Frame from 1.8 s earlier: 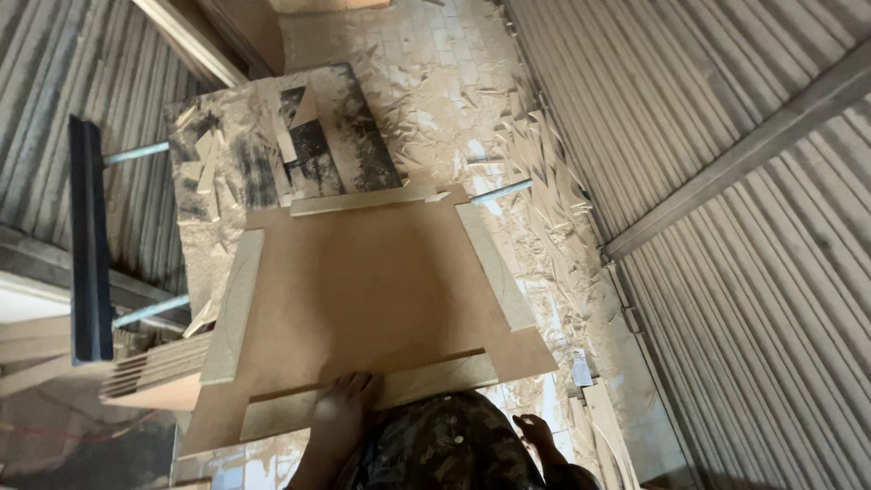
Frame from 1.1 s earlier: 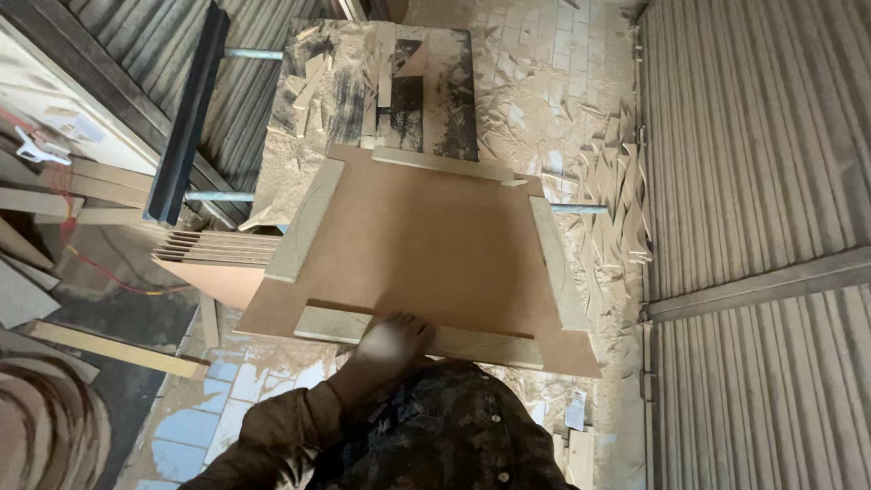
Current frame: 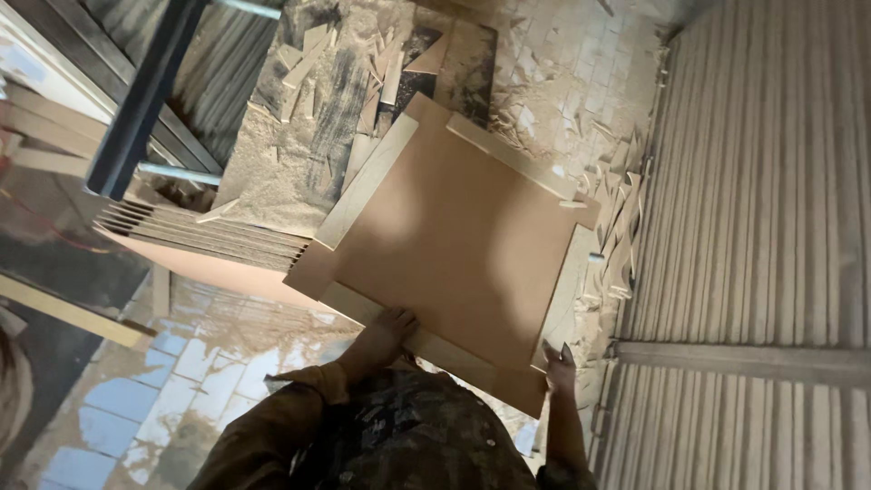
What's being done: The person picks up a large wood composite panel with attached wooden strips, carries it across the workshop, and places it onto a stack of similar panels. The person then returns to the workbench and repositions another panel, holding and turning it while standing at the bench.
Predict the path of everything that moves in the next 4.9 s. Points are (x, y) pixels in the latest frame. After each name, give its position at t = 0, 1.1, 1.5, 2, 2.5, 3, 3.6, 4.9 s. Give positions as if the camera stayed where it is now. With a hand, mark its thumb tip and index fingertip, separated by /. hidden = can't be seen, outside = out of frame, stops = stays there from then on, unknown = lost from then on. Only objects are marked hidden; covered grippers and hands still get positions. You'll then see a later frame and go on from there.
brown composite panel with wooden edge strips: (453, 242) (469, 180) (467, 186) (468, 173) (464, 181) (467, 177) (466, 163) (462, 159)
left hand: (407, 348)/(419, 321) (393, 262)/(400, 274) (390, 278)/(399, 290) (385, 246)/(390, 262) (372, 256)/(381, 271) (389, 247)/(395, 260) (388, 237)/(390, 252) (391, 237)/(394, 246)
right hand: (544, 338)/(555, 331) (579, 240)/(582, 234) (566, 252)/(583, 248) (557, 245)/(585, 249) (553, 263)/(564, 263) (552, 255)/(559, 256) (549, 249)/(558, 246) (550, 243)/(557, 242)

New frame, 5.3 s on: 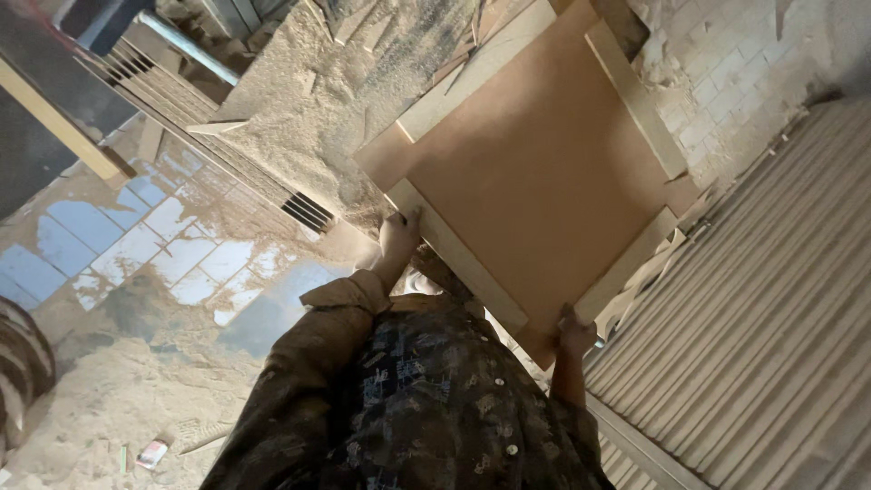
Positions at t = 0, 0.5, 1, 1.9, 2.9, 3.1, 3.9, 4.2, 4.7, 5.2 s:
brown composite panel with wooden edge strips: (538, 169) (541, 161) (567, 126) (548, 166) (540, 178) (542, 177) (534, 176) (528, 174) (540, 155) (575, 123)
left hand: (419, 207)/(413, 224) (425, 194)/(417, 214) (448, 152)/(444, 173) (418, 209)/(416, 224) (413, 206)/(407, 224) (411, 199)/(406, 218) (410, 168)/(404, 186) (422, 181)/(411, 192) (441, 178)/(427, 195) (476, 124)/(457, 133)
right hand: (570, 297)/(573, 298) (573, 294)/(579, 294) (592, 264)/(598, 266) (572, 303)/(579, 306) (564, 317)/(575, 316) (560, 315)/(564, 316) (530, 321)/(538, 322) (524, 319)/(529, 320) (519, 299)/(520, 300) (541, 259)/(543, 262)

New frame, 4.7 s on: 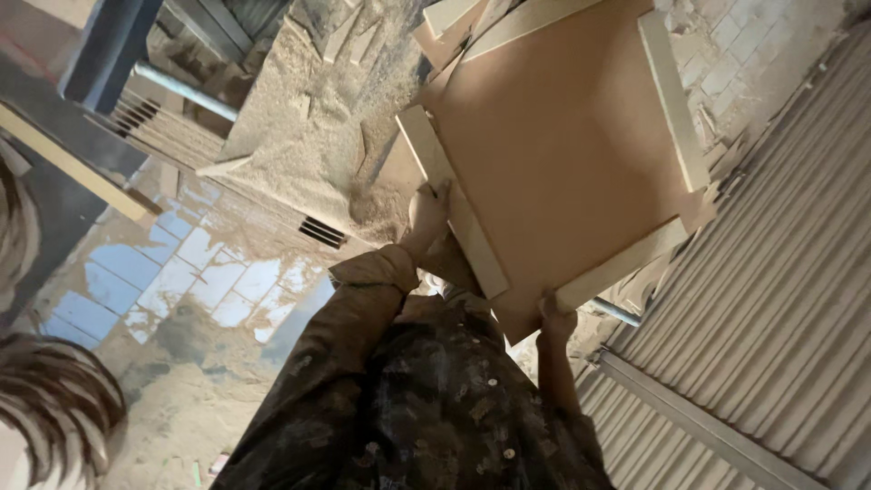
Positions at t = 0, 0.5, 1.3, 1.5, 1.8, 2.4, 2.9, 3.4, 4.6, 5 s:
brown composite panel with wooden edge strips: (551, 136) (584, 97) (563, 158) (559, 160) (553, 161) (556, 161) (559, 150) (574, 129) (573, 139) (576, 142)
left hand: (451, 176)/(440, 194) (479, 115)/(461, 127) (439, 183)/(429, 202) (436, 190)/(428, 208) (435, 168)/(425, 187) (438, 153)/(426, 168) (446, 162)/(436, 180) (458, 130)/(443, 148) (451, 156)/(438, 174) (453, 154)/(437, 173)
right hand: (547, 286)/(549, 287) (565, 243)/(568, 245) (576, 300)/(558, 304) (595, 295)/(580, 295) (565, 296)/(560, 295) (549, 293)/(551, 290) (549, 285)/(552, 282) (557, 267)/(560, 265) (538, 276)/(540, 273) (541, 274)/(540, 271)

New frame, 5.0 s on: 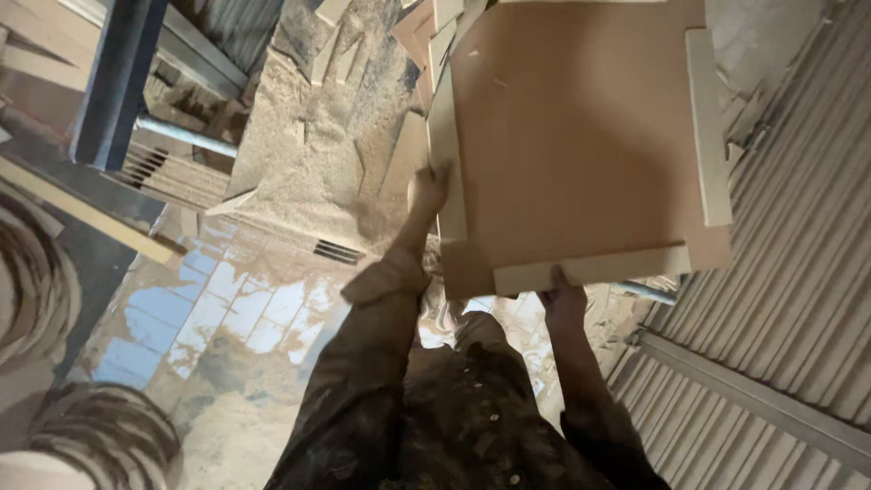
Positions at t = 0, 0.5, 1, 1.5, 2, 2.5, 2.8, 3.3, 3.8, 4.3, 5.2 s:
brown composite panel with wooden edge strips: (577, 122) (571, 134) (564, 134) (566, 137) (570, 156) (569, 157) (571, 157) (572, 149) (608, 85) (588, 136) (566, 158)
left hand: (453, 155)/(441, 176) (429, 171)/(422, 185) (418, 175)/(411, 172) (422, 178)/(410, 170) (403, 160)/(399, 173) (425, 270)/(425, 282) (431, 251)/(435, 258) (424, 235)/(426, 244) (452, 119)/(451, 148) (437, 210)/(442, 221) (424, 225)/(427, 233)
right hand: (561, 261)/(559, 258) (598, 285)/(600, 276) (587, 277)/(584, 271) (588, 280)/(584, 279) (556, 298)/(552, 294) (534, 304)/(533, 296) (521, 307)/(523, 298) (512, 296)/(512, 288) (535, 200)/(533, 200) (669, 324)/(636, 295) (655, 293)/(656, 283)

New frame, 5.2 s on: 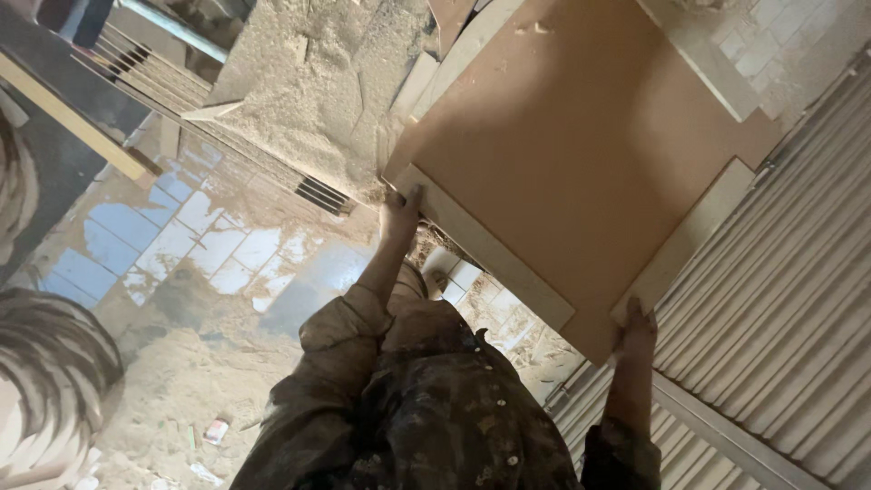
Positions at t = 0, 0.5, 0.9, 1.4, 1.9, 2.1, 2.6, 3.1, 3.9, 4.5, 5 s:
brown composite panel with wooden edge strips: (578, 143) (578, 138) (574, 140) (583, 120) (583, 109) (592, 99) (594, 104) (572, 143) (572, 144) (583, 106) (601, 84)
left hand: (419, 184)/(420, 194) (418, 152)/(413, 168) (418, 134)/(415, 158) (440, 127)/(436, 146) (460, 128)/(454, 144) (469, 123)/(461, 134) (467, 124)/(460, 136) (439, 152)/(434, 166) (441, 152)/(440, 164) (466, 111)/(458, 126) (484, 72)/(470, 88)
right hand: (636, 297)/(638, 289) (620, 302)/(619, 297) (602, 303)/(599, 293) (586, 297)/(591, 287) (594, 280)/(592, 276) (594, 272)/(590, 269) (575, 278)/(592, 267) (607, 287)/(609, 277) (579, 283)/(584, 276) (596, 248)/(591, 243) (611, 232)/(604, 229)

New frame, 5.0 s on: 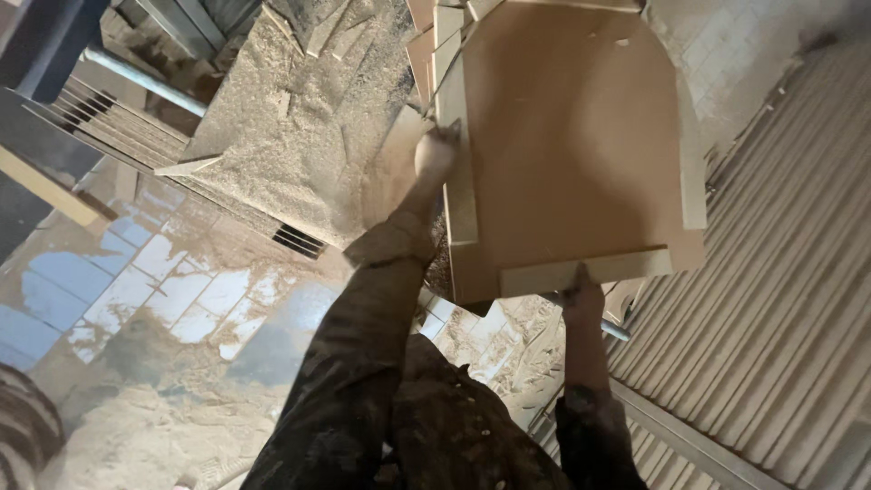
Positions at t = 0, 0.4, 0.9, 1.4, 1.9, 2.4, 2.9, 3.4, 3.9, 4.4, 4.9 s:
brown composite panel with wooden edge strips: (569, 129) (550, 167) (549, 177) (564, 150) (550, 174) (547, 173) (542, 163) (552, 173) (544, 180) (561, 159) (596, 108)
left hand: (460, 120)/(447, 133) (431, 156)/(419, 167) (420, 222)/(411, 224) (439, 165)/(426, 170) (416, 199)/(405, 210) (394, 197)/(386, 210) (394, 151)/(385, 166) (385, 249)/(376, 264) (409, 248)/(412, 260) (424, 205)/(421, 220) (463, 133)/(460, 153)
right hand: (586, 264)/(580, 261) (554, 314)/(551, 308) (548, 324)/(544, 315) (550, 288)/(547, 283) (534, 324)/(530, 314) (509, 316)/(501, 312) (524, 321)/(517, 315) (504, 326)/(504, 320) (492, 318)/(486, 315) (503, 281)/(498, 271) (538, 234)/(541, 222)

